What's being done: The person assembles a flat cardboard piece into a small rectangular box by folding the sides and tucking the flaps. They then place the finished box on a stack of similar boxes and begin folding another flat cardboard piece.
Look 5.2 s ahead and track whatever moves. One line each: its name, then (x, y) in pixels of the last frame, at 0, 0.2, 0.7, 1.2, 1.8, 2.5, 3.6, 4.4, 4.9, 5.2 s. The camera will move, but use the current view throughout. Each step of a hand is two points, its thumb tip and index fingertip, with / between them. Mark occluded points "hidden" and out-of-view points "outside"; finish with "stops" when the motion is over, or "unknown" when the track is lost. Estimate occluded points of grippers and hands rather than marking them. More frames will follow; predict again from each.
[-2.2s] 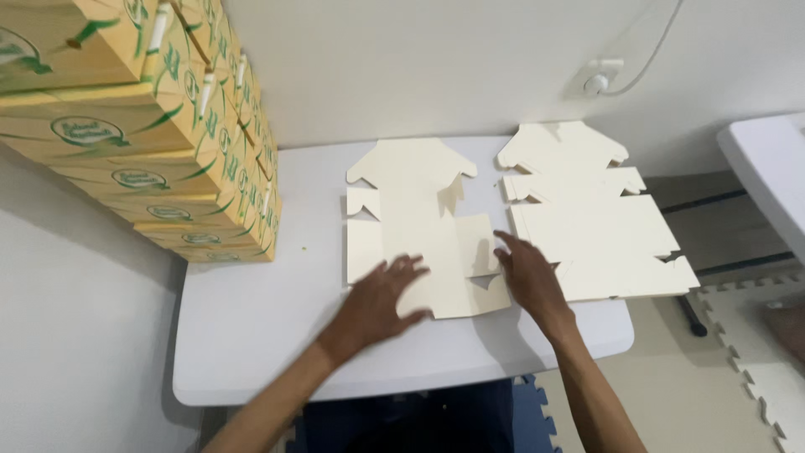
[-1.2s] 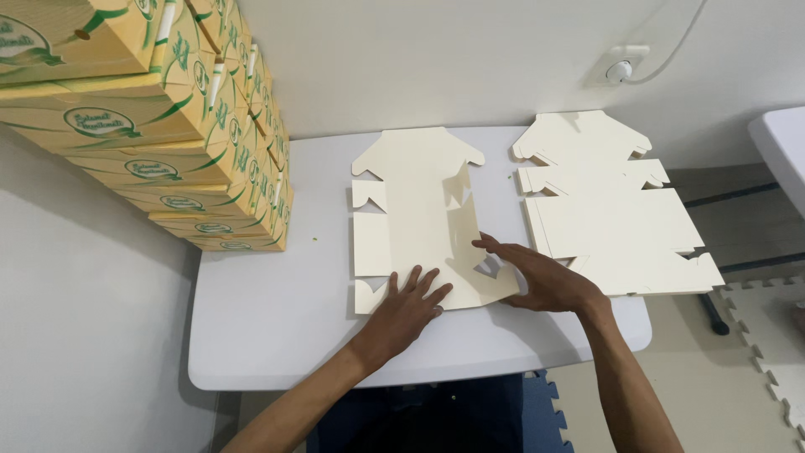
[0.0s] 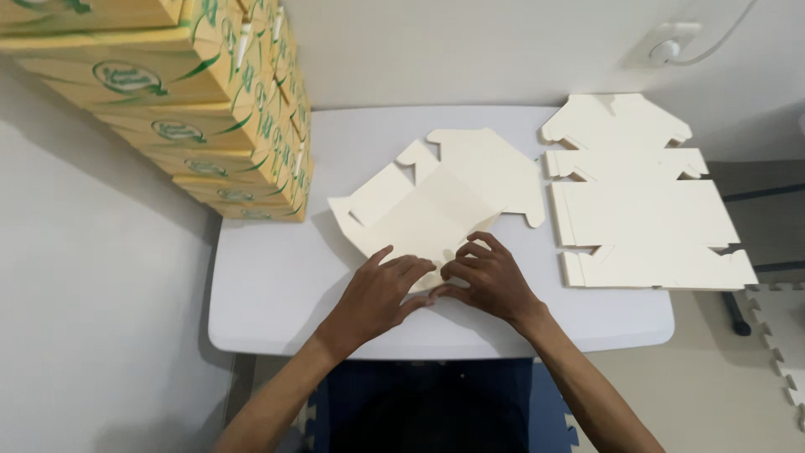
cream and yellow folding cardboard box: (436, 208) (431, 208) (430, 193) (441, 178) (458, 187) (453, 183) (462, 188) (453, 186) (419, 201) (431, 204)
left hand: (430, 304)/(434, 267) (405, 291)/(414, 283) (396, 260)/(404, 245) (390, 251)/(398, 240) (412, 234)/(423, 216) (418, 228)/(418, 222) (425, 229)/(420, 219) (425, 262)/(423, 236) (467, 266)/(466, 260) (403, 311)/(416, 239)
right hand: (436, 291)/(448, 281) (429, 287)/(435, 275) (441, 241)/(428, 240) (430, 240)/(413, 236) (450, 229)/(436, 221) (467, 230)/(465, 223) (453, 235)/(455, 223) (456, 240)/(448, 233) (468, 267)/(468, 243) (499, 258)/(500, 252)

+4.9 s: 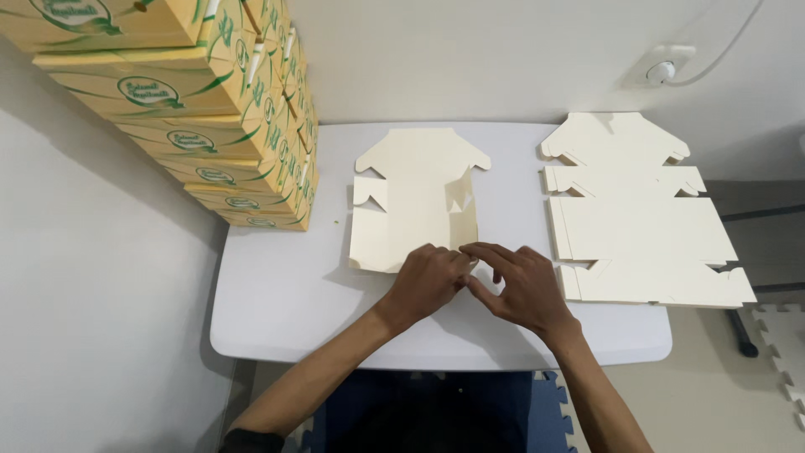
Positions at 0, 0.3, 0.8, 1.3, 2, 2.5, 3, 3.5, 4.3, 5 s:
cream and yellow folding cardboard box: (418, 210) (430, 214) (452, 207) (465, 208) (458, 203) (456, 203) (453, 200) (447, 187) (443, 178) (444, 176)
left hand: (465, 275)/(464, 268) (399, 317)/(414, 247) (442, 264)/(448, 259) (459, 266)/(461, 261) (473, 251)/(461, 250) (457, 255)/(471, 222) (461, 254)/(477, 217) (449, 238)/(465, 211) (454, 231)/(467, 196) (454, 230)/(467, 193)
right hand: (465, 276)/(465, 252) (496, 267)/(497, 261) (481, 287)/(484, 270) (507, 267)/(503, 261) (509, 265)/(508, 259) (496, 248)/(501, 243) (487, 249)/(493, 245) (478, 235)/(478, 227) (476, 226)/(480, 217) (483, 232)/(481, 219)

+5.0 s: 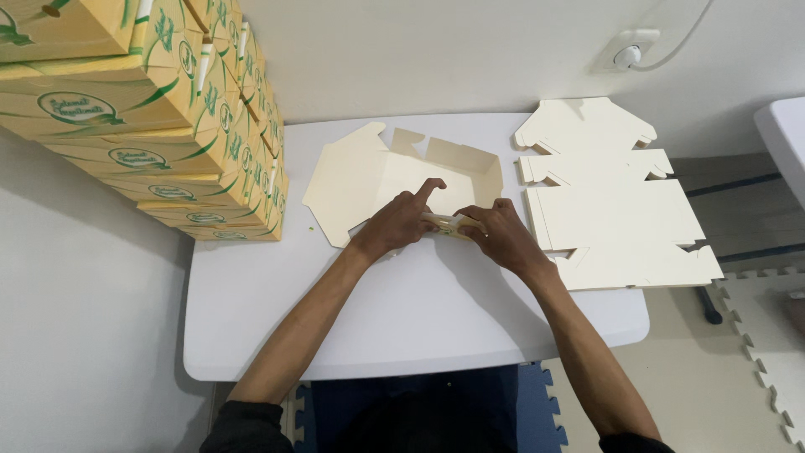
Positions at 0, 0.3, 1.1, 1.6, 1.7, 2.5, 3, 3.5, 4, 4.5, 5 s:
cream and yellow folding cardboard box: (419, 177) (419, 179) (419, 178) (418, 181) (418, 181) (423, 181) (429, 176) (431, 170) stops
left hand: (433, 233)/(444, 194) (435, 237)/(447, 194) (440, 239)/(449, 188) (440, 239)/(447, 206) (439, 239)/(444, 215) (402, 217)/(401, 211) (422, 207)/(422, 208) (428, 212)/(422, 209) (436, 214)/(424, 209) (445, 221)/(433, 214) (439, 222)/(431, 211)
right hand: (462, 232)/(460, 219) (465, 232)/(462, 217) (453, 234)/(458, 220) (451, 225)/(460, 220) stops

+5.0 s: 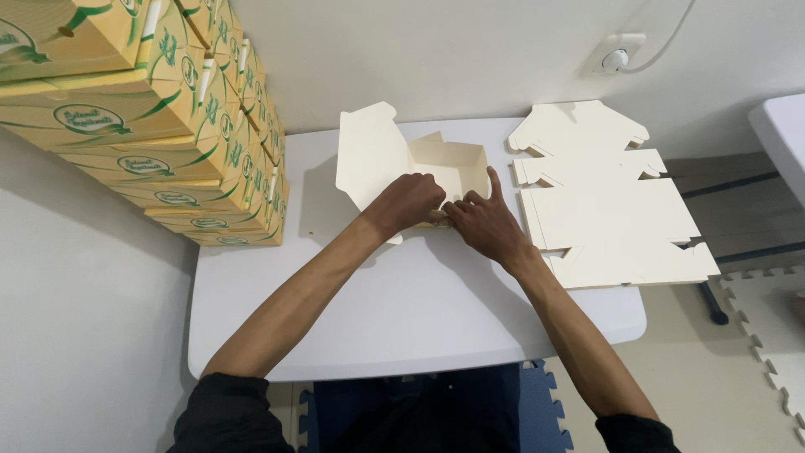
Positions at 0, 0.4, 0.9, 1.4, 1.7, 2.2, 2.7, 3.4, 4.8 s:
cream and yellow folding cardboard box: (430, 174) (432, 176) (438, 190) (433, 178) (429, 176) (441, 179) stops
left hand: (435, 223)/(428, 213) (429, 225)/(427, 220) (387, 189)/(399, 191) (413, 240)/(418, 224) (409, 230)/(415, 219) (410, 224)/(414, 216) (414, 227)/(415, 221) stops
right hand: (446, 221)/(451, 212) (447, 214)/(448, 212) (463, 245)/(445, 232) (475, 231)/(452, 205) (444, 221)/(444, 213) (451, 215)/(453, 215) (444, 218)/(448, 217) (442, 219)/(442, 218) (449, 223)/(442, 218)

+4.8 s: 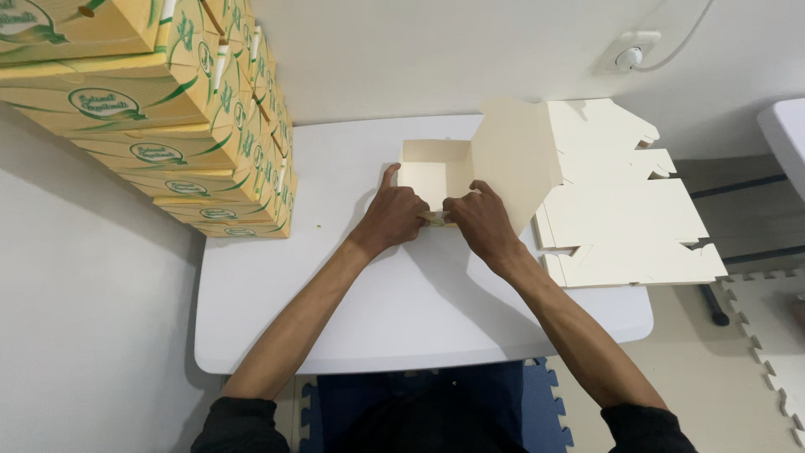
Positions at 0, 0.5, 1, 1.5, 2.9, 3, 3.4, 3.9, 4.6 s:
cream and yellow folding cardboard box: (450, 175) (451, 177) (445, 176) (449, 193) (455, 202) (448, 203) (452, 218) (457, 219) (458, 224)
left hand: (423, 224)/(425, 218) (423, 222)/(423, 218) (435, 252)/(433, 220) (436, 252)/(428, 242) (414, 144)/(410, 134) (412, 140)/(407, 130) (416, 155)/(411, 145) (418, 159)/(414, 150) (421, 160)/(408, 133)
right hand: (458, 218)/(452, 213) (452, 230)/(447, 218) (435, 218)/(453, 226) (460, 245)/(456, 242) (493, 149)/(503, 144) (497, 143)/(496, 146) (524, 153)/(494, 145) (513, 169)/(494, 163) (502, 170)/(490, 160)

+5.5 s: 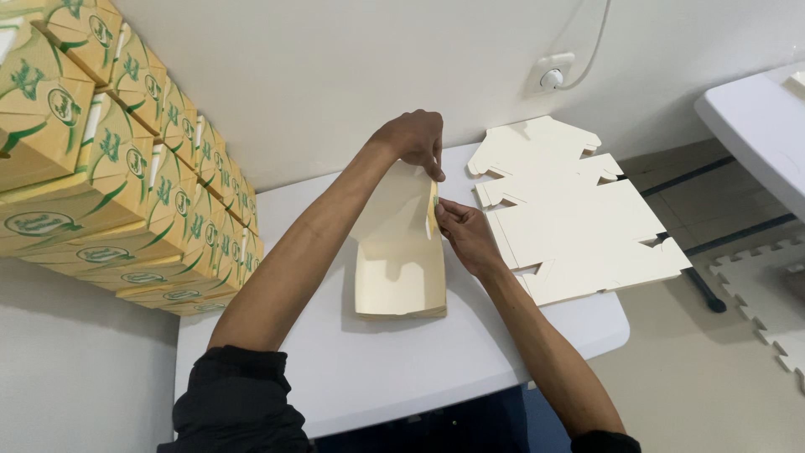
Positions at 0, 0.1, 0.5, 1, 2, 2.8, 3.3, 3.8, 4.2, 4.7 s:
left hand: (439, 176)/(438, 169) (437, 178)/(437, 171) (440, 178)/(443, 173) (369, 220)/(351, 177) (351, 214)/(347, 207) (371, 223)/(370, 201) (371, 218)/(366, 203) (374, 237)/(353, 197) (370, 204)/(356, 186) (342, 195)/(346, 185)
right hand: (430, 204)/(427, 193) (431, 204)/(430, 195) (430, 202)/(435, 197) (446, 200)/(446, 190) (362, 188)/(367, 173) (345, 188)/(355, 181) (352, 190)/(360, 181) (345, 192)/(351, 182) (383, 193)/(377, 160) (436, 196)/(424, 146)

